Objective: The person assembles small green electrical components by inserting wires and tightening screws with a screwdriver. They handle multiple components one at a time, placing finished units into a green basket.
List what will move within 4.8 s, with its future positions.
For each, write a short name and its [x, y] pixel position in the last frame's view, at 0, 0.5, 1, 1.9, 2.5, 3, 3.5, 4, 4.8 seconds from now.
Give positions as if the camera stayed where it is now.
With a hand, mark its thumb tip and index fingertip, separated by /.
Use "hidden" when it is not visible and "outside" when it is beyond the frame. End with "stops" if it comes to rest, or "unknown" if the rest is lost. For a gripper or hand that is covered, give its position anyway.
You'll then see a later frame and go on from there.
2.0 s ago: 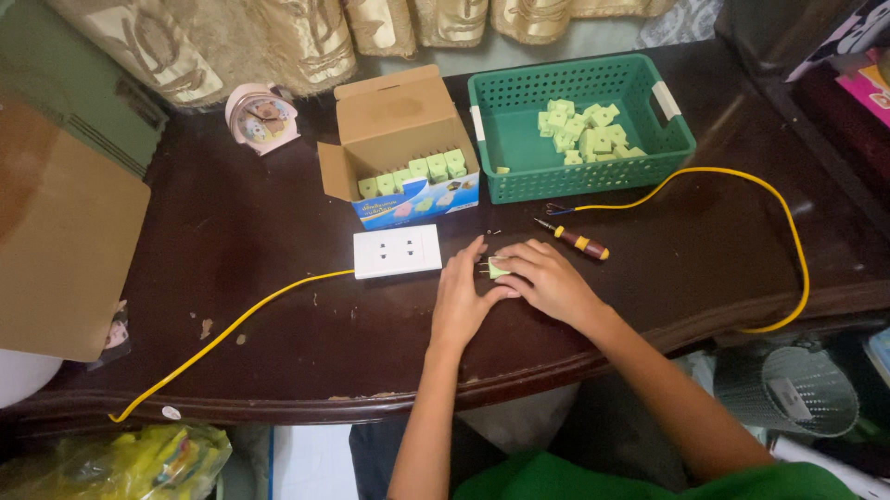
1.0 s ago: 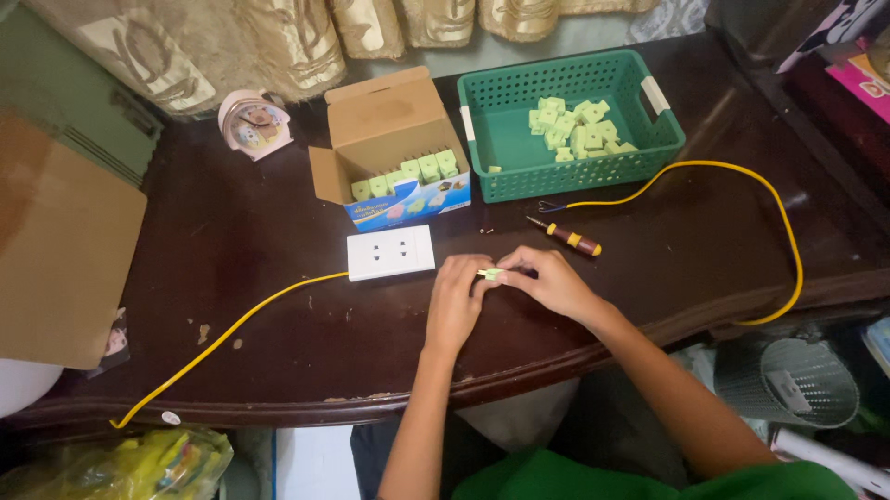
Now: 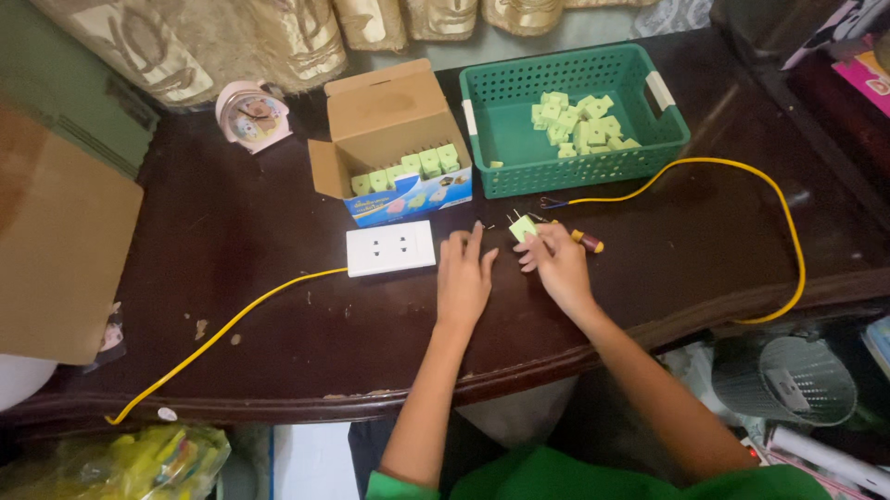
light green two-pin plug: [523, 229] [519, 229] [494, 240] [493, 222] [471, 228] [472, 227] [477, 229] [467, 228] [478, 227]
brown and yellow screwdriver: [576, 236] [576, 236] [576, 236] [576, 236] [576, 236] [576, 236] [576, 236] [563, 231] [519, 249]
left hand: [494, 250]/[480, 226] [486, 242]/[479, 250] [493, 244]/[484, 245] [493, 242]/[493, 225] [475, 238]/[469, 226] [477, 237]/[470, 225] [472, 237]/[478, 228] [463, 236]/[472, 228] [476, 238]/[476, 227]
right hand: [528, 236]/[527, 232] [525, 236]/[525, 231] [502, 244]/[495, 237] [502, 238]/[495, 222] [502, 231]/[507, 222] [492, 228]/[499, 230] [486, 236]/[481, 230] [551, 236]/[561, 225] [509, 252]/[510, 242]

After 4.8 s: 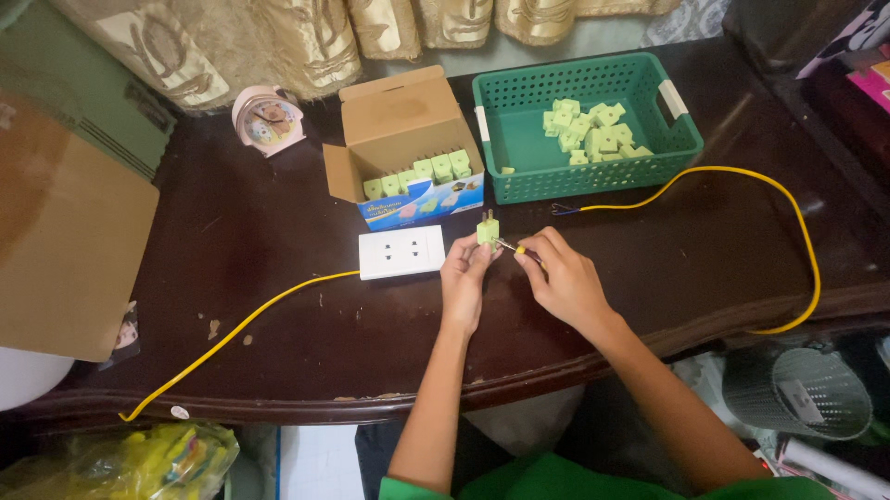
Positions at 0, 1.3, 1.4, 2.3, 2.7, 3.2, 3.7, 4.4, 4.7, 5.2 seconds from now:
right hand: [520, 258]/[521, 248] [511, 257]/[517, 246] [503, 268]/[520, 244] [508, 259]/[519, 249] [508, 266]/[522, 245] [510, 254]/[514, 247] [508, 258]/[518, 252] [509, 259]/[518, 252] [508, 272]/[522, 250] [511, 263]/[520, 254]

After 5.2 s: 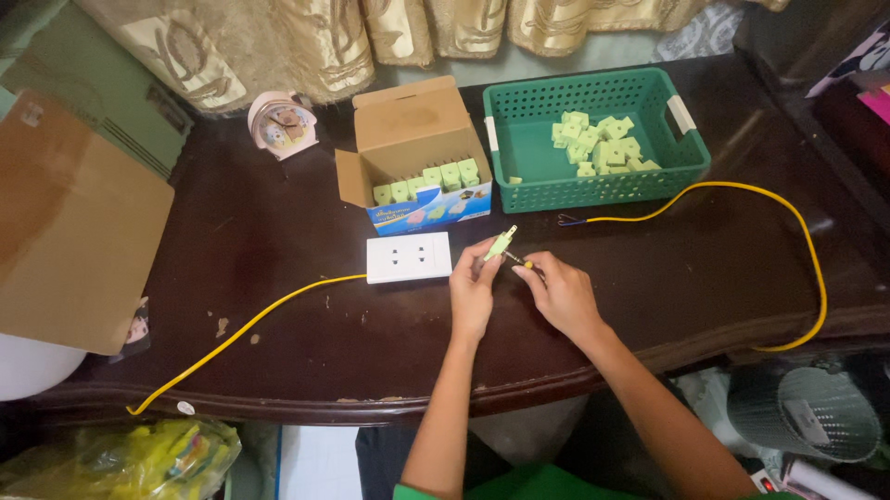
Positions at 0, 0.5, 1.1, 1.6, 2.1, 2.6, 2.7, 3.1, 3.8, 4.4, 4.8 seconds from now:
light green two-pin plug: [499, 244] [503, 246] [463, 239] [411, 160] hidden hidden hidden hidden hidden hidden hidden
brown and yellow screwdriver: [534, 268] [531, 269] [537, 264] [543, 258] [539, 261] [535, 260] [535, 260] [534, 264] [533, 260] [556, 241] [554, 235]
light green two-pin plug: hidden hidden hidden hidden hidden hidden hidden hidden [544, 159] [521, 251] [518, 260]
left hand: [496, 255]/[494, 241] [499, 257]/[499, 241] [465, 246]/[462, 229] [416, 162]/[399, 156] [407, 188]/[393, 182] [396, 179]/[386, 178] [399, 151]/[390, 148] [527, 166]/[519, 143] [535, 169]/[543, 155] [519, 267]/[516, 219] [521, 277]/[511, 238]
right hand: [519, 271]/[528, 262] [528, 265]/[524, 279] [536, 250]/[526, 263] [540, 249]/[530, 258] [537, 253]/[526, 262] [534, 253]/[523, 263] [535, 252]/[523, 262] [533, 253]/[523, 263] [534, 252]/[523, 264] [560, 248]/[560, 223] [548, 231]/[571, 214]

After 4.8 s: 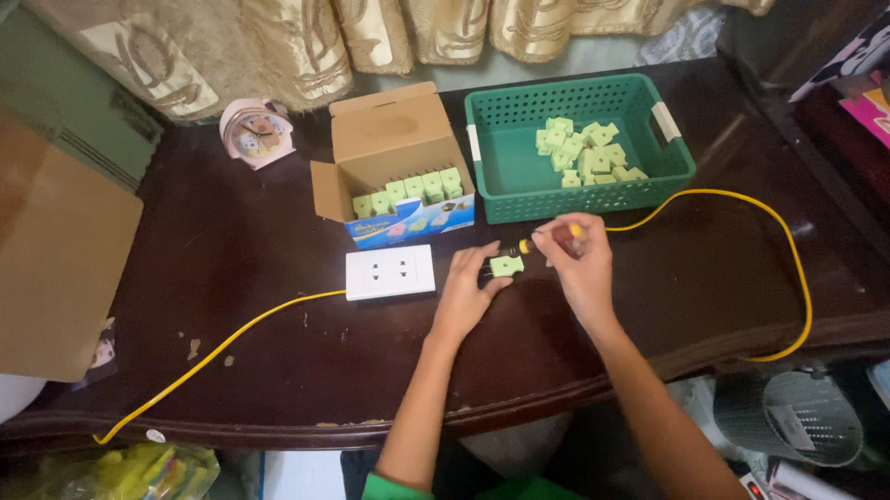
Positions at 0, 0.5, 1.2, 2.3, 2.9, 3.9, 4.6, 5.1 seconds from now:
brown and yellow screwdriver: [542, 240] [524, 237] [516, 237] [509, 237] [511, 239] [510, 236] [506, 237] [513, 240]
left hand: [510, 282]/[499, 243] [510, 282]/[497, 259] stops
right hand: [536, 236]/[559, 219] [516, 230]/[526, 214] [511, 224]/[510, 210] [517, 217]/[505, 213] [509, 223]/[518, 216] [525, 208]/[505, 201] [509, 222]/[499, 204] [499, 229]/[510, 224]

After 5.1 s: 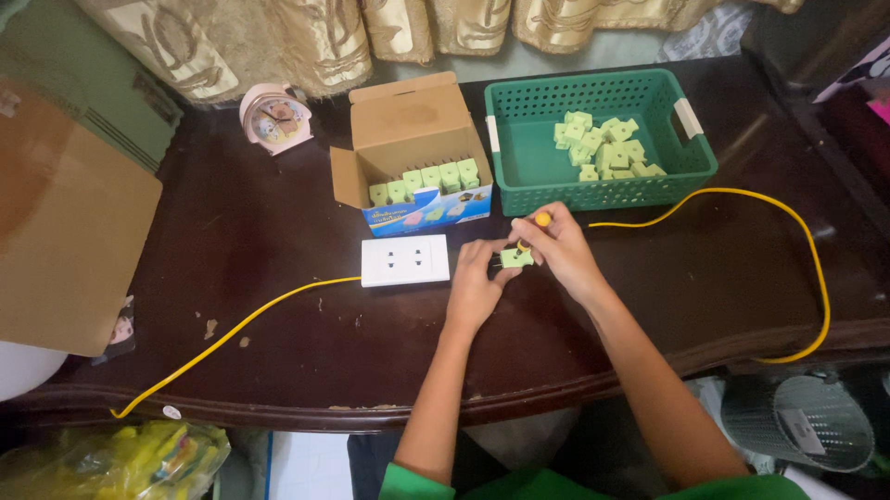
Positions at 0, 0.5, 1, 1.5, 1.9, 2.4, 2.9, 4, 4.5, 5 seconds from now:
brown and yellow screwdriver: [531, 233] [529, 229] [544, 217] [550, 231] [546, 230] [554, 227] [568, 244] [564, 247] [556, 251] [552, 267]
light green two-pin plug: [516, 257] [516, 258] [516, 258] [520, 279] stops
metal plug prong: hidden hidden hidden hidden hidden hidden hidden hidden [501, 271] [505, 249]
left hand: [520, 272]/[507, 252] [519, 272]/[507, 249] [518, 272]/[506, 241] [523, 296]/[501, 245] [534, 290]/[514, 260] [540, 291]/[510, 251] [525, 292]/[512, 267] [529, 287]/[518, 267] [500, 271]/[494, 273] [497, 256]/[498, 253]
right hand: [517, 222]/[529, 217] [518, 223]/[529, 210] [550, 202]/[548, 193] [563, 208]/[561, 216] [560, 209]/[560, 216] [569, 207]/[566, 215] [575, 251]/[580, 237] [556, 255]/[562, 241] [541, 255]/[545, 241] [534, 271]/[537, 258]

